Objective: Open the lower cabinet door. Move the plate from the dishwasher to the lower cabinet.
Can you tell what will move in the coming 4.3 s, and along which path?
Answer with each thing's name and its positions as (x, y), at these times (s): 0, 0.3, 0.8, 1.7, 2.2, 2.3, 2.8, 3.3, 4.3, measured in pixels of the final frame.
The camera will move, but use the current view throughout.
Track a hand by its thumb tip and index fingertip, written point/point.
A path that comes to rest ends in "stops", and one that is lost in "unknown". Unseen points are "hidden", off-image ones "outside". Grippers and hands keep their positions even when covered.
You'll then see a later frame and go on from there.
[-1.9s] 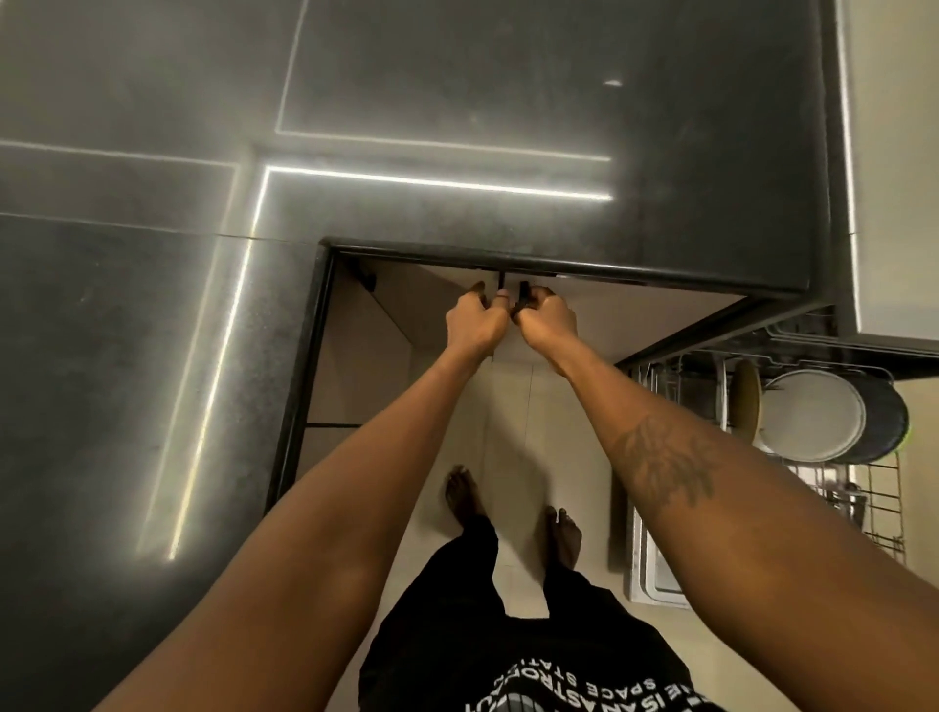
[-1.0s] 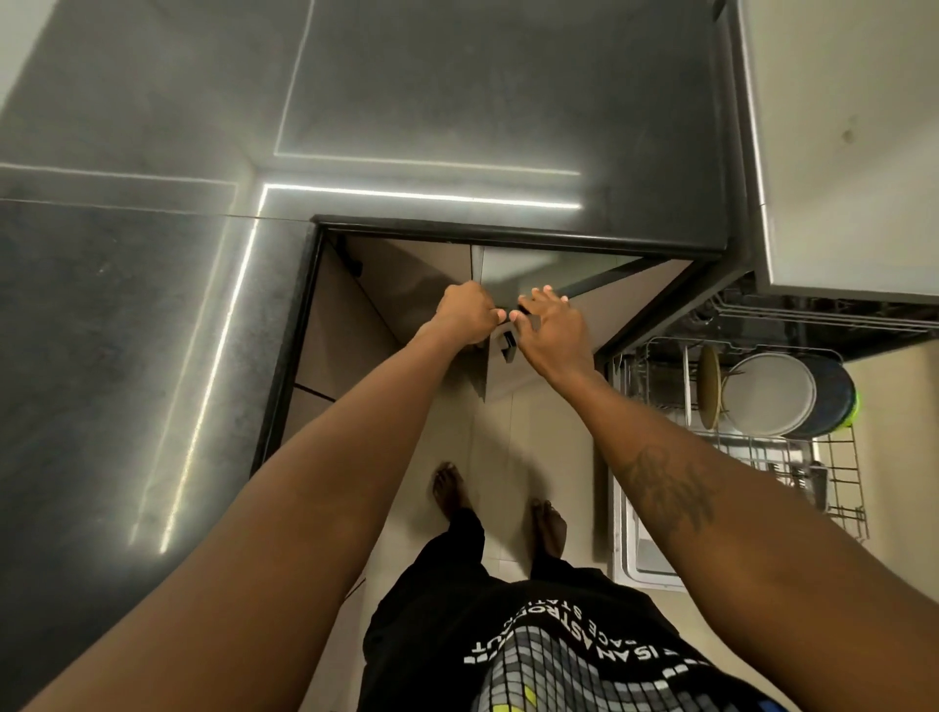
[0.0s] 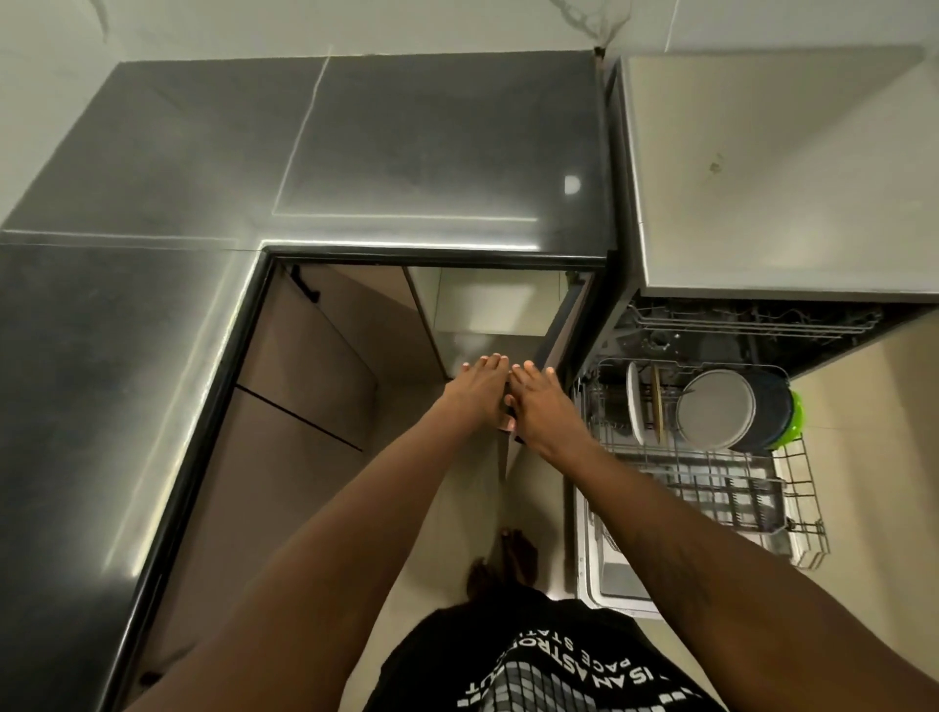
taupe cabinet door with white inside: (555, 352) (562, 363) (585, 362) (591, 391) stops
tan plate: (657, 404) (657, 404) (657, 404) (657, 404) (657, 404) (657, 404) (657, 399) (659, 404) (731, 365)
off-white rimmed plate: (716, 408) (716, 408) (716, 408) (716, 408) (716, 408) (716, 408) (718, 409) (728, 414) (805, 378)
left hand: (511, 424)/(503, 357) (554, 436)/(548, 359) (624, 437)/(624, 372) (749, 446)/(719, 397) (745, 416)/(719, 413) (731, 408)/(706, 404) (682, 402)/(662, 403) (668, 406)/(657, 400) (766, 383)/(770, 384)
right hand: (502, 406)/(504, 364) (539, 432)/(545, 374) (615, 441)/(604, 388) (767, 449)/(756, 411) (796, 431)/(794, 415) (789, 424)/(787, 410) (750, 420)/(753, 418) (765, 420)/(761, 421) (831, 452)/(826, 421)

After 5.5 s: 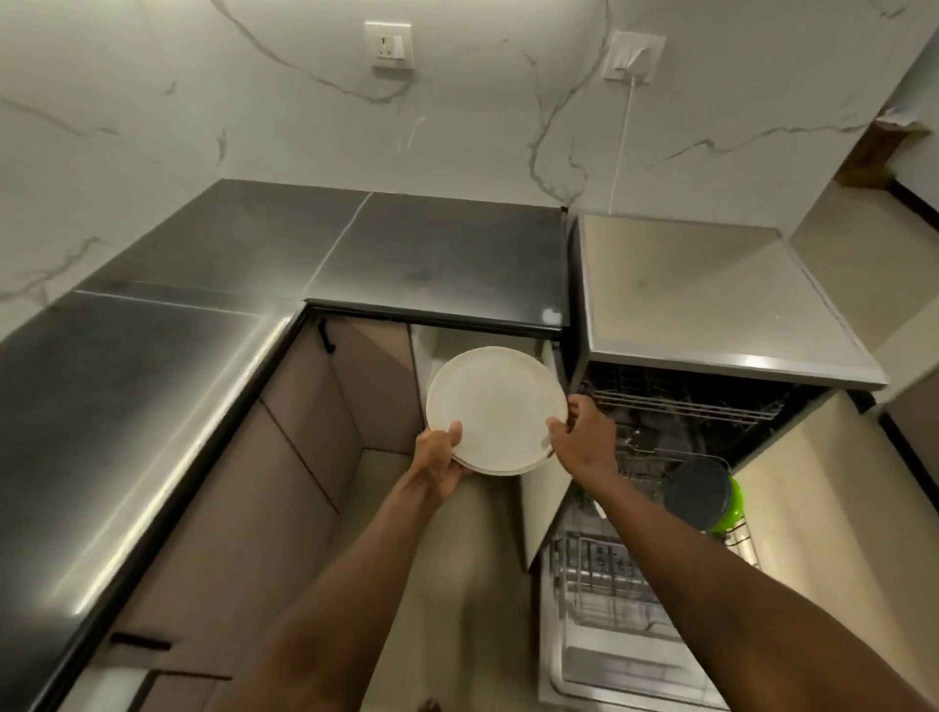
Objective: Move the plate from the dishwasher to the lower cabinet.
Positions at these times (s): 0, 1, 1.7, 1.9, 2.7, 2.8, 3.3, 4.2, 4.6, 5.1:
tan plate: hidden hidden (455, 401) (436, 371) (454, 373) (455, 372) (453, 367) (461, 331) (461, 331) (462, 323)
off-white rimmed plate: (496, 410) (449, 405) (469, 385) (478, 374) (492, 372) (493, 371) (494, 365) (497, 333) (498, 331) (499, 323)
left hand: (457, 431)/(456, 419) (420, 414)/(424, 409) (436, 385)/(442, 381) (438, 383)/(437, 370) (465, 390)/(467, 374) (468, 396)/(466, 378) (468, 390)/(462, 377) (477, 353)/(463, 339) (477, 355)/(477, 352) (480, 347)/(474, 336)
right hand: (547, 422)/(562, 406) (484, 418)/(490, 414) (498, 398)/(498, 401) (504, 389)/(510, 383) (493, 389)/(486, 373) (494, 395)/(481, 376) (484, 390)/(479, 375) (478, 356)/(488, 339) (479, 357)/(487, 348) (482, 349)/(495, 335)

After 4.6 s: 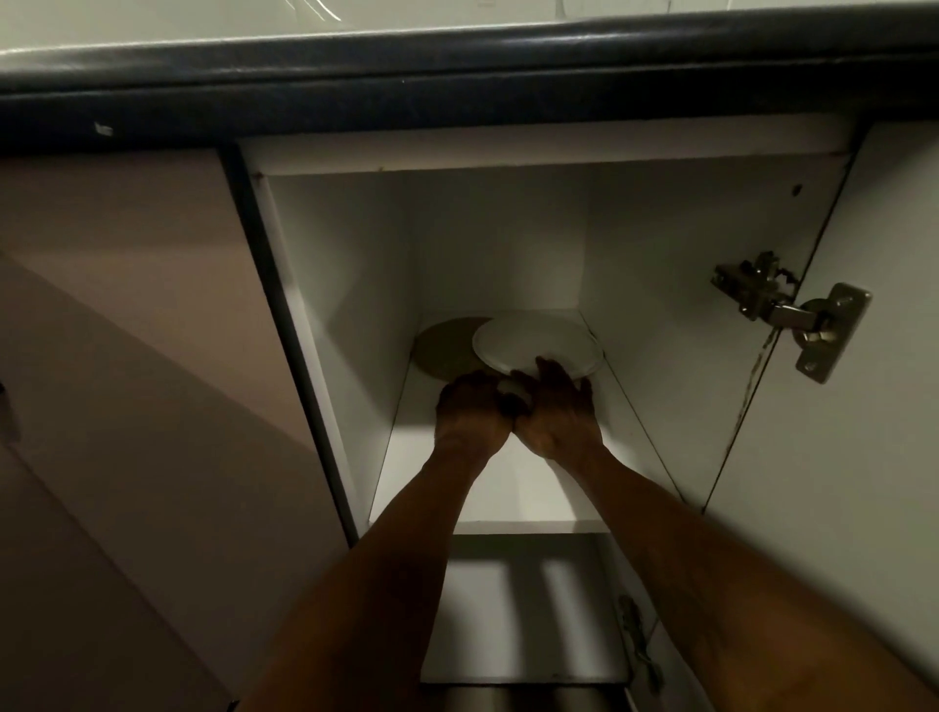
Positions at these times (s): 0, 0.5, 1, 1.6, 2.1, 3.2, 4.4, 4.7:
off-white rimmed plate: (536, 345) (533, 333) (531, 338) (545, 268) stops
left hand: (501, 399)/(497, 397) (503, 384)/(482, 367) (499, 396)/(477, 389) (513, 492)/(468, 434) unknown
right hand: (507, 403)/(518, 387) (509, 386)/(531, 356) (507, 393)/(526, 348) (531, 499)/(534, 426) unknown

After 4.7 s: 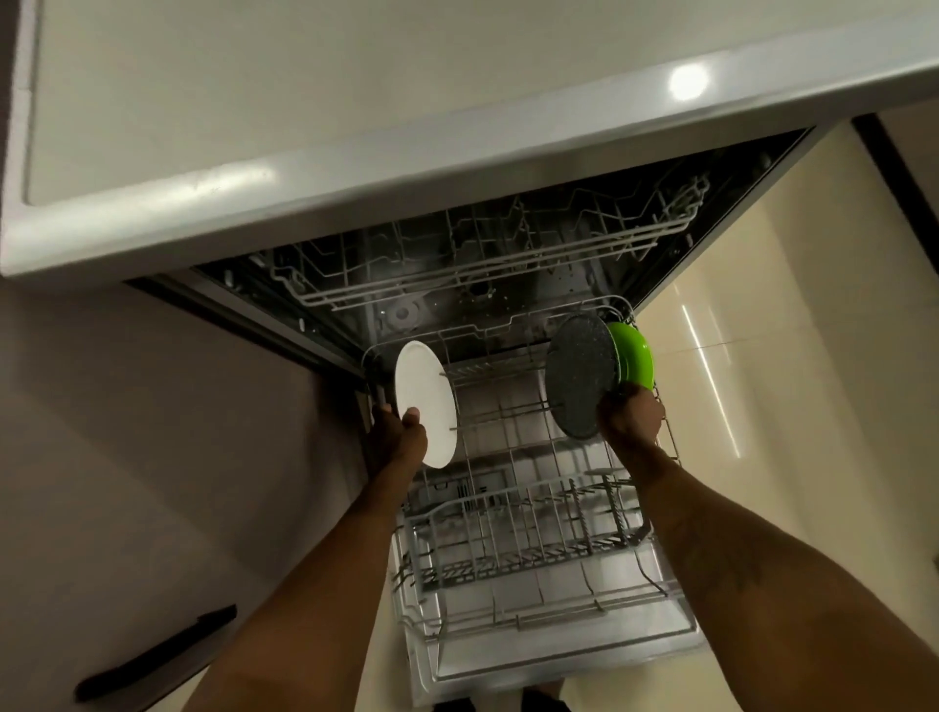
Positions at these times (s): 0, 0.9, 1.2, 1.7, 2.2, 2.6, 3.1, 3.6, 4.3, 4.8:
flat white plate: (425, 404) (385, 466) (211, 443) outside outside outside outside outside (88, 338) (111, 303)
gray speckled plate: (581, 374) (467, 419) (382, 455) (62, 695) outside outside outside (52, 441) (121, 328) (66, 315)
left hand: (413, 412)/(392, 414) (326, 457)/(348, 435) (197, 518)/(222, 473) outside outside outside outside outside (51, 368)/(62, 348) (81, 345)/(49, 333)
right hand: (612, 396)/(609, 401) (428, 567)/(409, 528) outside/(258, 690) unknown

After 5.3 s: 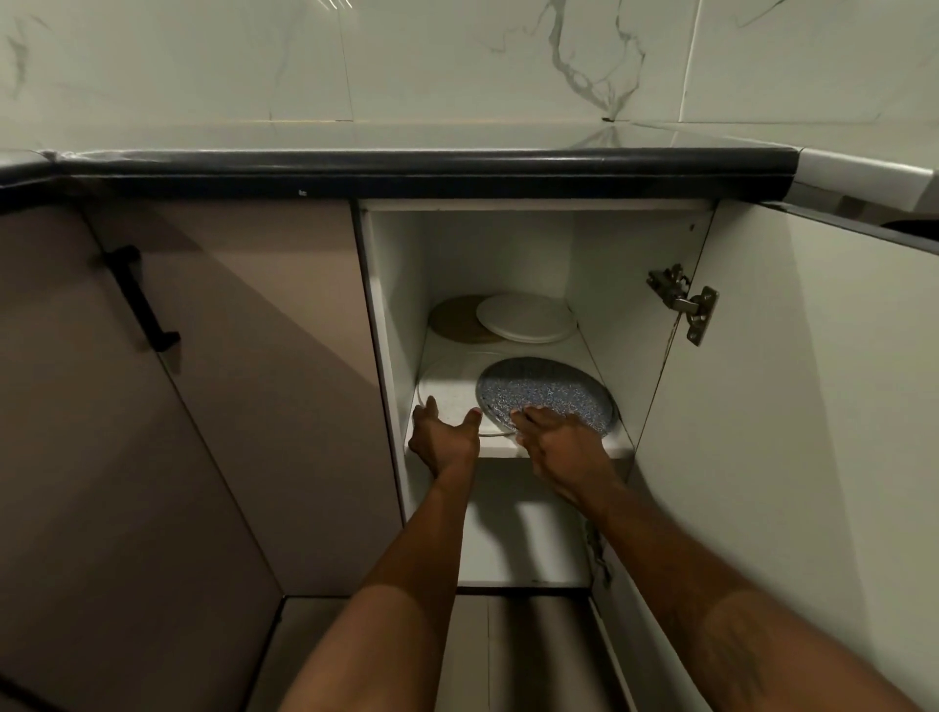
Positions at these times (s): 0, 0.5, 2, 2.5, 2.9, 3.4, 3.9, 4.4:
gray speckled plate: (544, 396) (545, 388) (563, 353) stops
left hand: (476, 408)/(427, 402) (476, 410)/(434, 404) (527, 249)/(476, 203) outside unknown
right hand: (524, 437)/(518, 411) (523, 432)/(515, 401) (633, 290)/(647, 236) outside unknown

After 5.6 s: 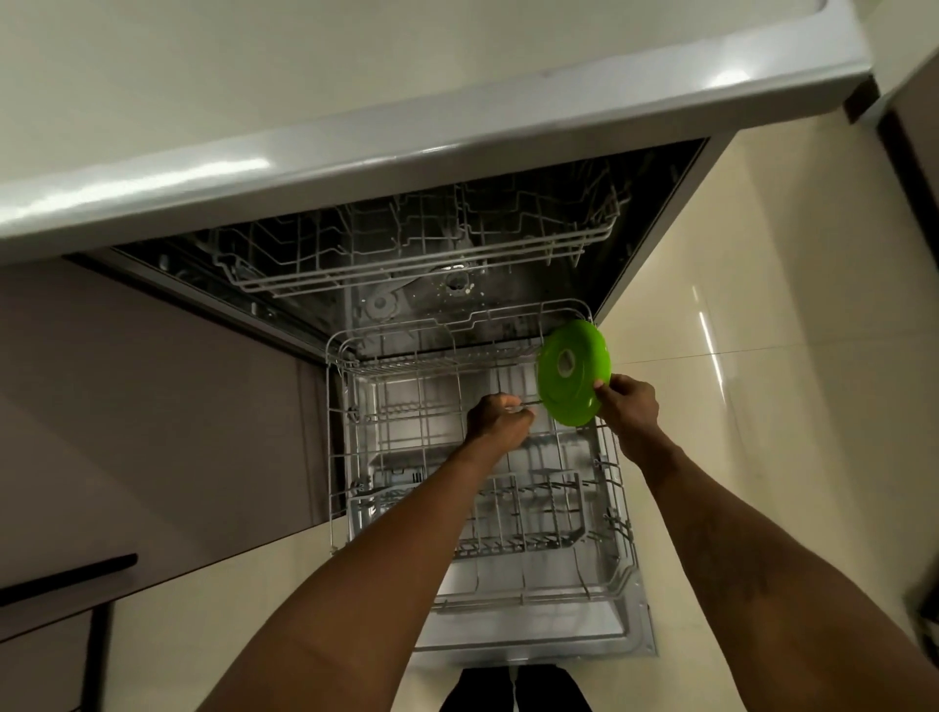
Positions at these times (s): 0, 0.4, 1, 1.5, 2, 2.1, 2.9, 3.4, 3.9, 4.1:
green divided plate: (572, 373) (544, 410) (240, 403) outside outside outside outside (124, 428) (228, 352) (228, 326)
left hand: (534, 408)/(520, 404) (518, 368)/(506, 413) (24, 649)/(76, 612) outside outside outside outside (59, 454)/(69, 437) (196, 376)/(195, 367) (195, 356)/(193, 346)
right hand: (595, 385)/(592, 393) (559, 435)/(548, 437) (160, 539)/(174, 487) outside outside outside outside (104, 454)/(116, 420) (224, 384)/(233, 375) (228, 360)/(239, 350)

